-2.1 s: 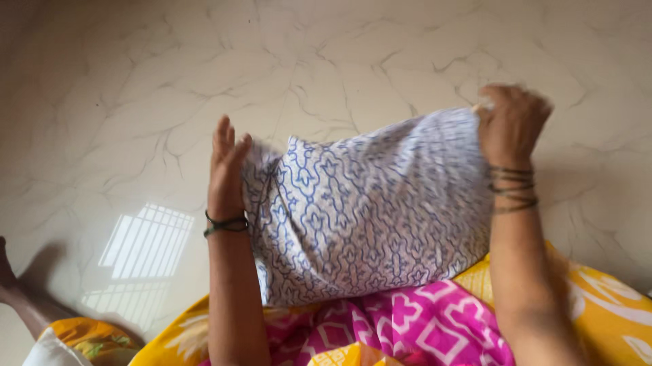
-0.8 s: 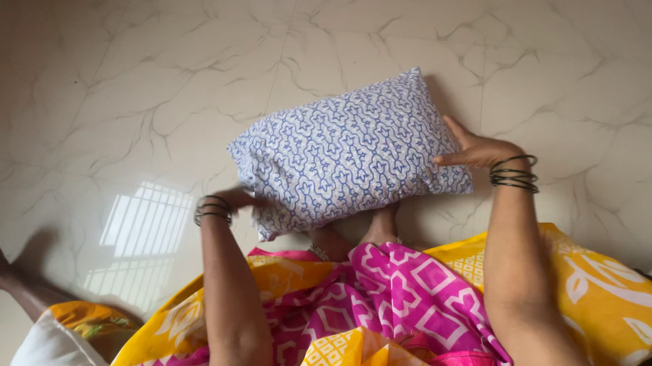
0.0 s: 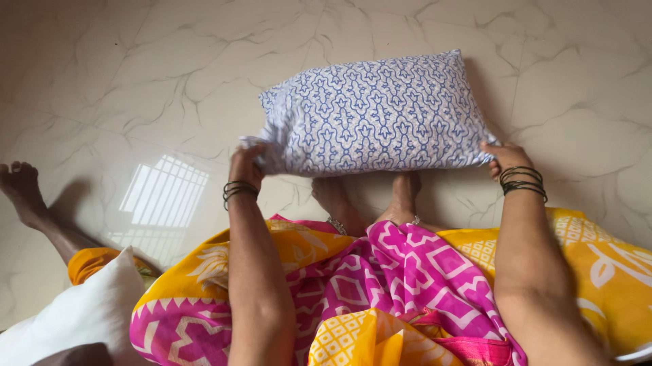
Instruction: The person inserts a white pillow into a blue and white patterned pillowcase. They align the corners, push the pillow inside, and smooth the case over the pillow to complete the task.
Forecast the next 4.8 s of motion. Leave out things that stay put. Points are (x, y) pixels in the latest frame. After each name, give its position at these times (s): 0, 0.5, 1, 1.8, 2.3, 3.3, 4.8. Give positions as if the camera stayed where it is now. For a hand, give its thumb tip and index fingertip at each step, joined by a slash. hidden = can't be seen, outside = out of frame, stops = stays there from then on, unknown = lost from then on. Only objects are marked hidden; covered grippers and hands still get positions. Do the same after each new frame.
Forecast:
pillow in blue and white patterned pillowcase: (373, 117) (379, 117) (390, 114) (388, 146) (387, 177) (379, 176) (380, 133)
left hand: (264, 147)/(263, 142) (237, 122)/(230, 109) (152, 90)/(143, 84) (170, 105)/(170, 80) (267, 144)/(229, 95) (379, 142)/(359, 111) (300, 166)/(286, 152)
right hand: (481, 144)/(488, 147) (584, 85)/(577, 97) outside outside (567, 134)/(601, 106) (395, 142)/(412, 112) (446, 127)/(465, 118)

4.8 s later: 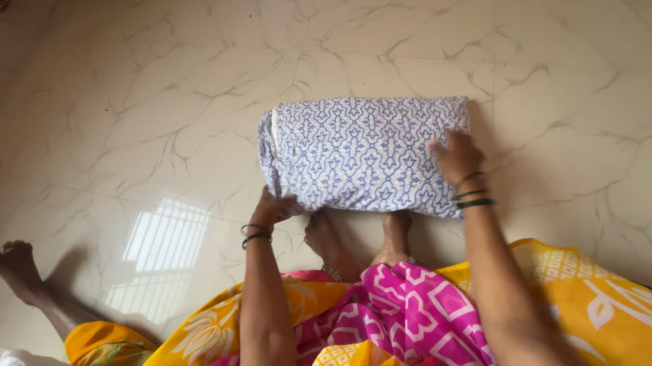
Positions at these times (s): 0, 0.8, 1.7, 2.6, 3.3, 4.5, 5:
pillow in blue and white patterned pillowcase: (367, 156) (373, 155) (383, 172) (369, 177) (386, 173) (374, 177) (373, 171)
left hand: (294, 196)/(280, 183) (267, 221)/(261, 222) (287, 206)/(280, 208) (291, 186)/(293, 160) (294, 179)/(290, 161) (404, 200)/(373, 158) (398, 202)/(374, 156)
right hand: (429, 144)/(446, 132) (460, 147)/(485, 151) (391, 162)/(402, 142) (440, 137)/(453, 121) (299, 176)/(300, 153) (401, 146)/(408, 127) (382, 163)/(387, 129)

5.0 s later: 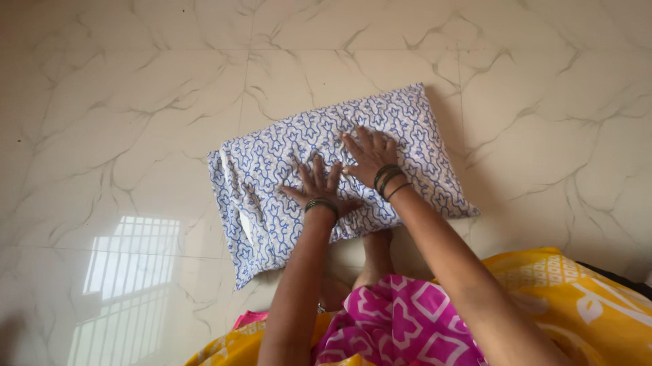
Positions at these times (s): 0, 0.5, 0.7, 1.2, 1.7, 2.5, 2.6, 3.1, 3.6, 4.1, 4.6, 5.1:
pillow in blue and white patterned pillowcase: (336, 178) (329, 163) (331, 158) (326, 160) (322, 158) (322, 153) (323, 154) (332, 168) (327, 177) (325, 192) (321, 147) (329, 179)
left hand: (363, 204)/(336, 163) (348, 185)/(330, 151) (347, 185)/(328, 155) (306, 216)/(263, 181) (289, 215)/(241, 189) (295, 220)/(246, 186) (284, 222)/(239, 193) (317, 141)/(307, 123) (277, 134)/(254, 126) (260, 177)/(226, 177) (210, 177)/(199, 172) (255, 178)/(237, 164)
right hand: (344, 169)/(345, 135) (335, 164)/(345, 138) (331, 170)/(342, 143) (372, 173)/(389, 136) (400, 164)/(429, 136) (406, 146)/(417, 125) (409, 147)/(426, 130) (319, 139)/(317, 117) (365, 103)/(372, 93) (393, 142)/(420, 134) (448, 110)/(456, 89) (409, 118)/(397, 111)

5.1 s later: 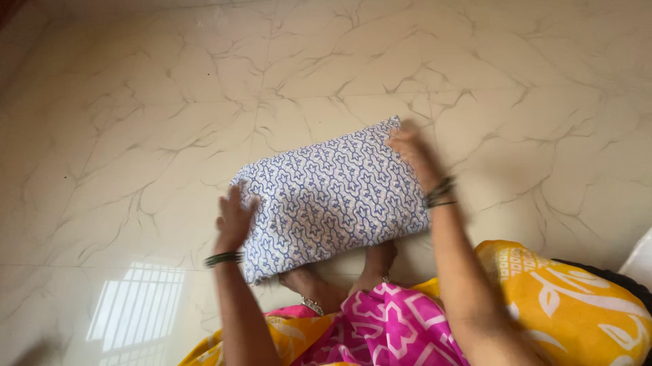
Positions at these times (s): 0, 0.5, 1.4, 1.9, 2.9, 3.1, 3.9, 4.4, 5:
pillow in blue and white patterned pillowcase: (328, 199) (336, 192) (342, 200) (342, 203) (343, 243) (345, 243) (341, 242) (339, 238) (338, 228)
left hand: (258, 199)/(241, 186) (317, 237)/(281, 196) (276, 230)/(267, 231) (277, 228)/(268, 230) (338, 215)/(322, 193) (333, 209)/(320, 193) (317, 210)/(301, 194) (326, 227)/(284, 203) (314, 273)/(297, 214)
right hand: (402, 141)/(391, 135) (351, 184)/(361, 159) (295, 189)/(294, 170) (361, 159)/(376, 142) (355, 203)/(360, 181) (351, 203)/(357, 182) (323, 239)/(324, 219) (385, 192)/(390, 178) (372, 192)/(389, 169)

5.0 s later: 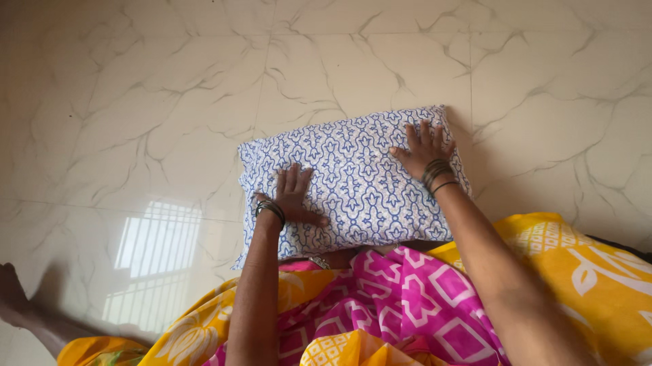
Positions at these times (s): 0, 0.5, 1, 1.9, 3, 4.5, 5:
pillow in blue and white patterned pillowcase: (350, 185) (352, 173) (343, 175) (342, 168) (344, 211) (347, 126) (361, 130)
left hand: (325, 229)/(308, 169) (324, 221)/(304, 165) (338, 227)/(320, 167) (268, 189)/(242, 185) (287, 150)/(271, 150) (244, 197)/(247, 186) (299, 190)/(269, 182)
right hand: (389, 148)/(409, 122) (342, 214)/(335, 174) (383, 159)/(396, 136) (421, 144)/(433, 136) (382, 127)/(396, 114) (506, 96)/(497, 97) (363, 166)/(385, 136)

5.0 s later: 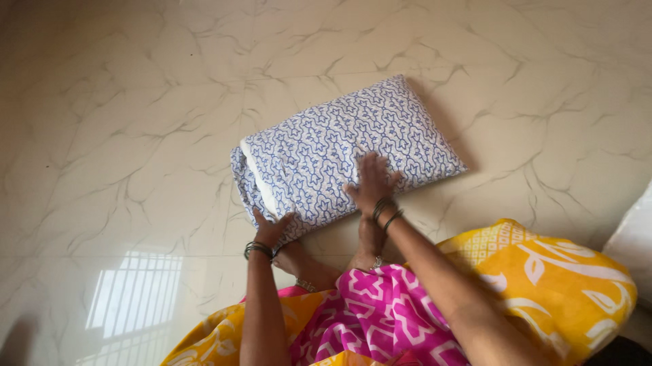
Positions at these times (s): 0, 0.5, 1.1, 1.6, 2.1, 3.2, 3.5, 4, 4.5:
pillow in blue and white patterned pillowcase: (344, 156) (348, 154) (350, 147) (317, 187) (337, 204) (327, 236) (328, 234) (323, 196) (346, 141)
left hand: (289, 214)/(259, 209) (294, 218)/(284, 220) (287, 199)/(282, 208) (247, 194)/(220, 184) (238, 216)/(235, 189) (261, 194)/(246, 193) (247, 213)/(220, 215) (215, 215)/(208, 229) (295, 200)/(297, 203)
right hand: (349, 188)/(367, 160) (336, 201)/(330, 171) (414, 153)/(439, 153) (387, 131)/(399, 120) (422, 153)/(434, 149) (373, 165)/(387, 151) (393, 183)/(412, 179) (377, 162)/(394, 111) (334, 196)/(344, 161)

